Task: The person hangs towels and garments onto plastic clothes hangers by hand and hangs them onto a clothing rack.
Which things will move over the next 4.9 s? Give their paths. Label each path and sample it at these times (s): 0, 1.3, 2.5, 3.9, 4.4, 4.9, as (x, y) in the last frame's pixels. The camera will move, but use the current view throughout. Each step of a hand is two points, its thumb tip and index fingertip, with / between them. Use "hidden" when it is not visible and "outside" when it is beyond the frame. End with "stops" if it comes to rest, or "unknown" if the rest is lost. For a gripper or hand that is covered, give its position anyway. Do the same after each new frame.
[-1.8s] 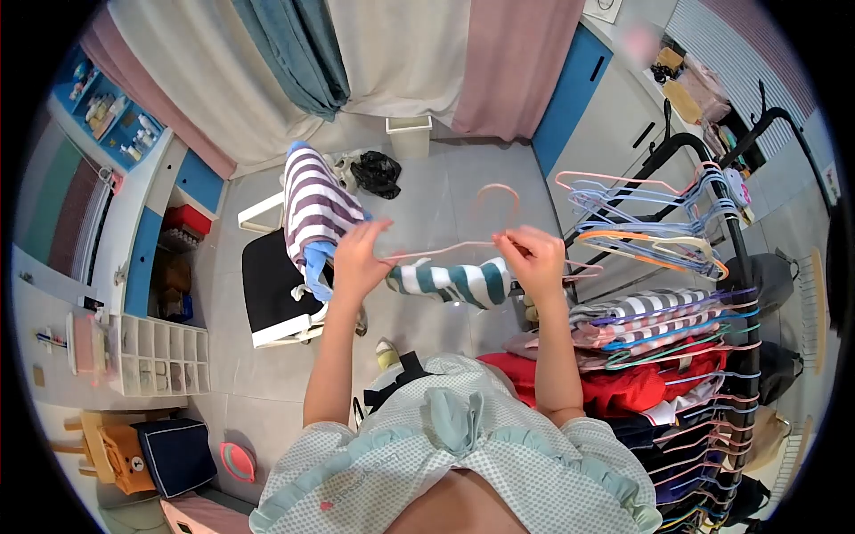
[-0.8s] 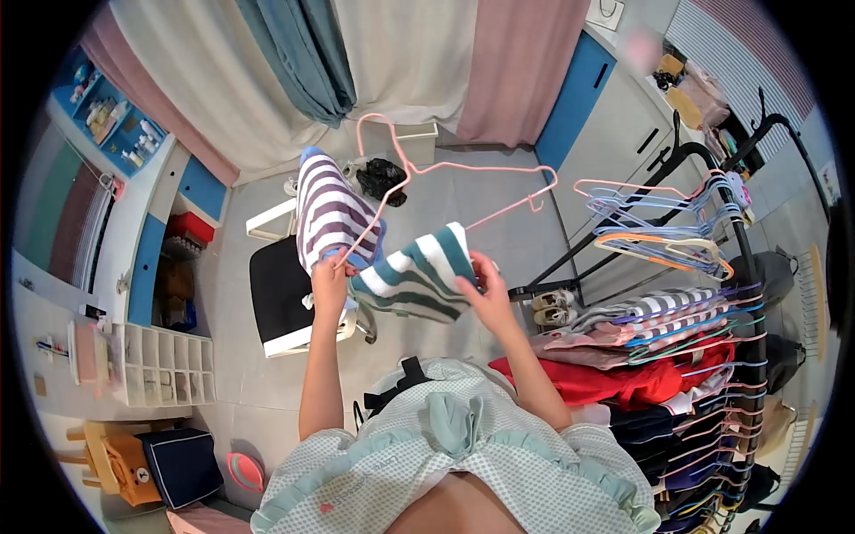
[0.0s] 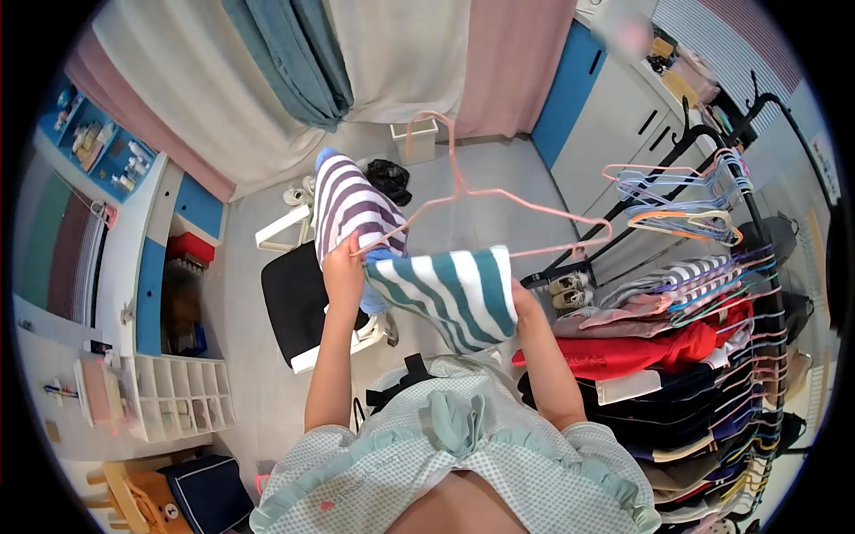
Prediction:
green and white striped towel: (448, 291) (466, 289) (473, 307) (478, 290) (480, 285) (473, 282)
pink plastic hanger: (468, 198) (468, 218) (516, 250) (514, 258) (541, 253) (532, 249)
left hand: (356, 232)/(358, 252) (349, 242)/(350, 249) (405, 242)/(400, 255) (426, 237)/(418, 231) (413, 222)/(421, 222) (412, 228)/(396, 220)
right hand: (485, 295)/(475, 265) (582, 258)/(582, 251) (536, 257)/(538, 251) (533, 271)/(535, 266) (556, 266)/(556, 263) (545, 265)/(539, 263)

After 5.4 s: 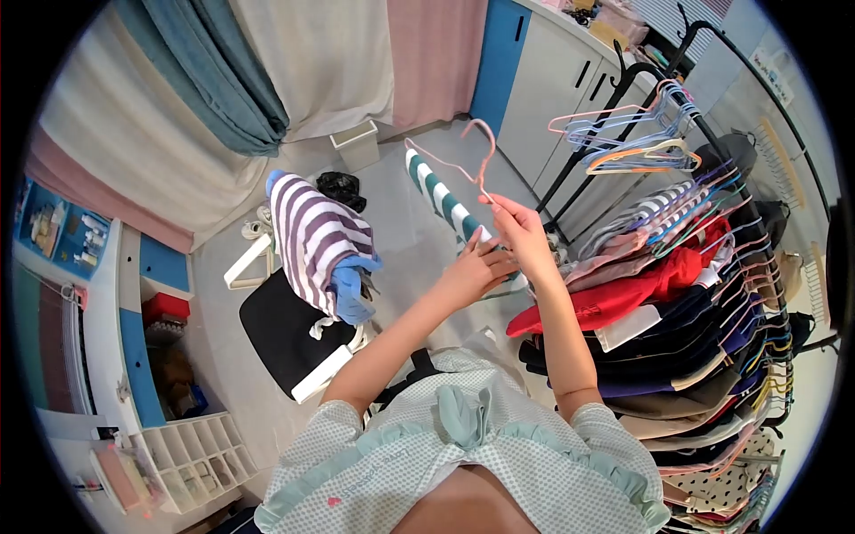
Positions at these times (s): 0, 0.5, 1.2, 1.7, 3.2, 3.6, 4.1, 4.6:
green and white striped towel: (454, 214) (468, 230) (476, 230) (504, 247) (618, 198) (616, 212) (621, 223) (621, 223)
pink plastic hanger: (480, 187) (500, 183) (516, 182) (531, 212) (671, 169) (673, 183) (674, 198) (674, 198)
left hand: (502, 281)/(515, 268) (497, 301)/(501, 290) (509, 303)/(513, 294) (514, 324)/(508, 298) (647, 188)/(646, 193) (649, 205)/(646, 210) (626, 200)/(626, 188) (586, 162)/(590, 151)
right hand: (495, 207)/(480, 200) (514, 206)/(500, 197) (526, 203)/(513, 192) (527, 224)/(529, 206) (705, 170)/(701, 156) (691, 186)/(700, 174) (667, 190)/(669, 165) (628, 170)/(638, 143)

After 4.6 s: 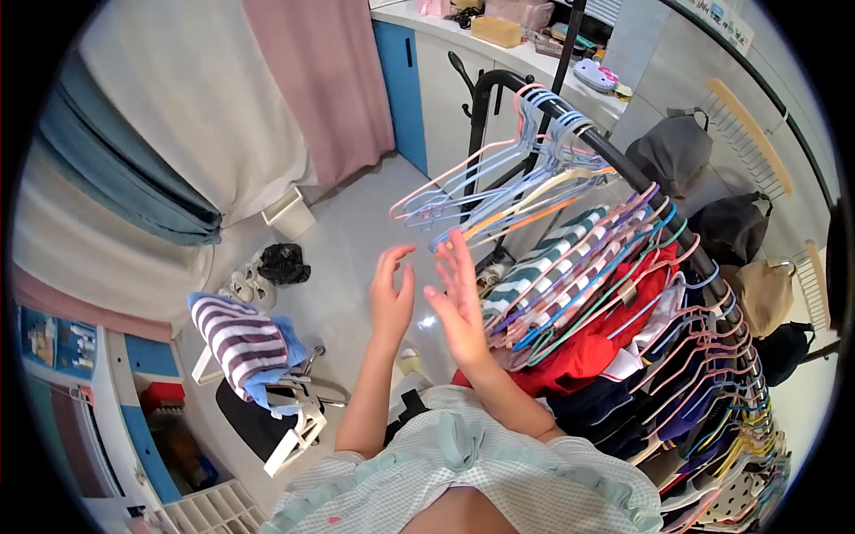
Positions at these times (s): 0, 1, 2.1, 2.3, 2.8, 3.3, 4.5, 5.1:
purple and white striped towel: (240, 340) (240, 340) (240, 340) (240, 340) (236, 335) (240, 333) (290, 355) (333, 345)
light blue plastic hanger: (501, 176) (488, 138) (328, 321) (271, 352) (211, 338) (214, 352) (192, 356) (225, 363)
left hand: (408, 267)/(411, 250) (405, 208)/(412, 207) (303, 381)/(307, 375) (270, 393)/(277, 383) (238, 375)/(228, 364) (234, 364)/(231, 360) (202, 387)/(220, 377) (281, 386)/(300, 375)
right hand: (431, 293)/(459, 232) (412, 231)/(451, 188) (349, 323)/(342, 287) (305, 347)/(298, 318) (251, 349)/(248, 332) (250, 350)/(250, 342) (229, 332)/(225, 325) (281, 333)/(269, 335)

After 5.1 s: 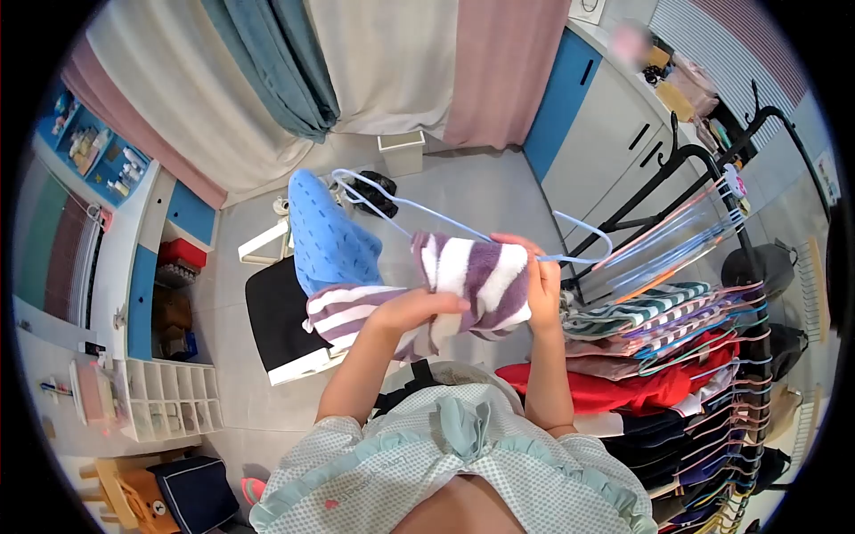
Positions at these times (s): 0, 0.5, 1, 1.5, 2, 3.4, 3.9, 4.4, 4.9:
purple and white striped towel: (448, 287) (489, 246) (498, 290) (491, 283) (499, 306) (405, 273) (460, 264) (413, 296) (430, 272)
light blue plastic hanger: (494, 243) (532, 255) (536, 266) (518, 269) (504, 255) (414, 183) (432, 203) (444, 216) (438, 215)
left hand: (460, 300)/(469, 298) (503, 252)/(510, 258) (519, 269)/(508, 258) (513, 272)/(507, 254) (476, 317)/(477, 289) (373, 259)/(378, 282) (381, 266)/(378, 289) stops
right hand: (525, 247)/(497, 243) (554, 259)/(533, 251) (550, 263)/(535, 263) (526, 269)/(526, 280) (515, 251)/(509, 251) (419, 294)/(419, 278) (452, 243)/(470, 246) (423, 269)/(416, 269) (433, 259)/(434, 252)

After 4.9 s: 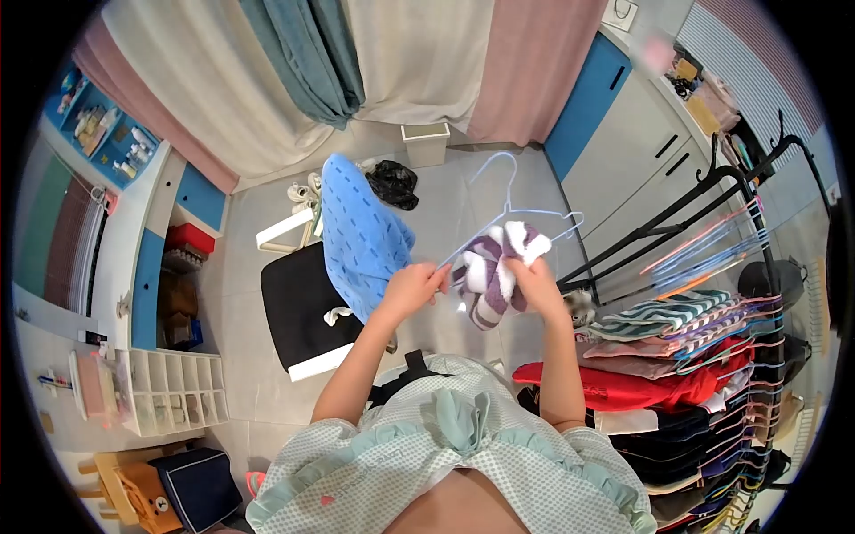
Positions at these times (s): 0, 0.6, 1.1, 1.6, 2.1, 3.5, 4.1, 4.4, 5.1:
purple and white striped towel: (496, 271) (478, 291) (497, 284) (526, 281) (514, 297) (524, 281) (550, 251) (553, 225) (549, 292)
light blue plastic hanger: (509, 214) (479, 190) (492, 196) (513, 211) (540, 228) (556, 234) (557, 190) (586, 187) (576, 268)
left hand: (448, 267)/(439, 288) (463, 302)/(465, 276) (453, 305)/(461, 282) (444, 314)/(457, 290) (446, 312)/(460, 297) (452, 224)/(438, 223) (539, 277)/(543, 261) (555, 313)/(559, 306) (494, 296)/(503, 302)
right hand: (506, 259)/(503, 251) (502, 281)/(483, 268) (520, 263)/(527, 254) (608, 241)/(611, 246) (580, 243)/(591, 218) (589, 254)/(584, 261) (576, 229)/(557, 224) (583, 221)/(571, 207) (567, 281)/(563, 261)

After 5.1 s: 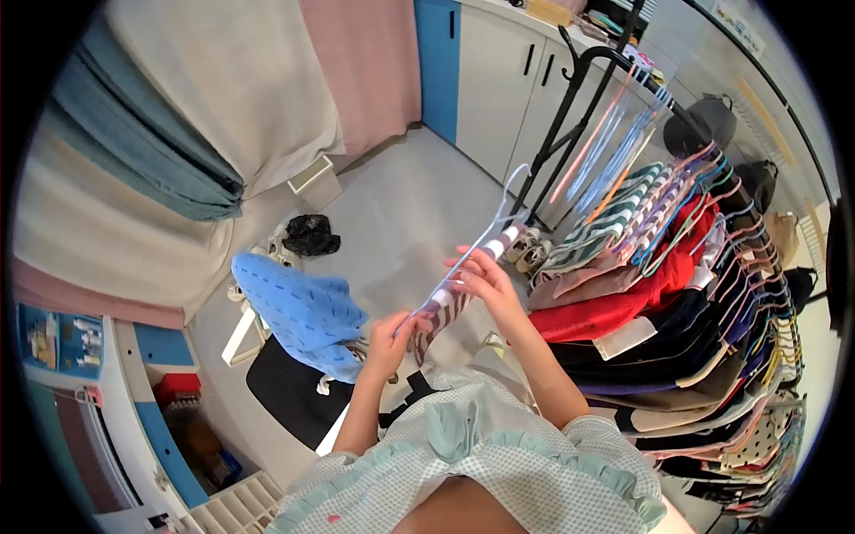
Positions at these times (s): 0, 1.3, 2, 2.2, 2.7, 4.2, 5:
purple and white striped towel: (461, 287) (542, 266) (610, 208) (625, 203) (667, 169) (655, 176) (655, 176)
light blue plastic hanger: (474, 250) (552, 216) (610, 170) (627, 165) (653, 155) (663, 164) (663, 164)
left hand: (414, 319)/(426, 318) (462, 300)/(454, 323) (544, 233)/(542, 246) (573, 218)/(570, 231) (617, 208)/(617, 208) (589, 188)/(588, 175) (585, 180)/(591, 164)
right hand: (468, 271)/(458, 251) (595, 162)/(617, 149) (633, 181)/(650, 158) (637, 191)/(654, 167) (652, 188)/(665, 164) (606, 175)/(618, 160) (610, 175)/(617, 149)

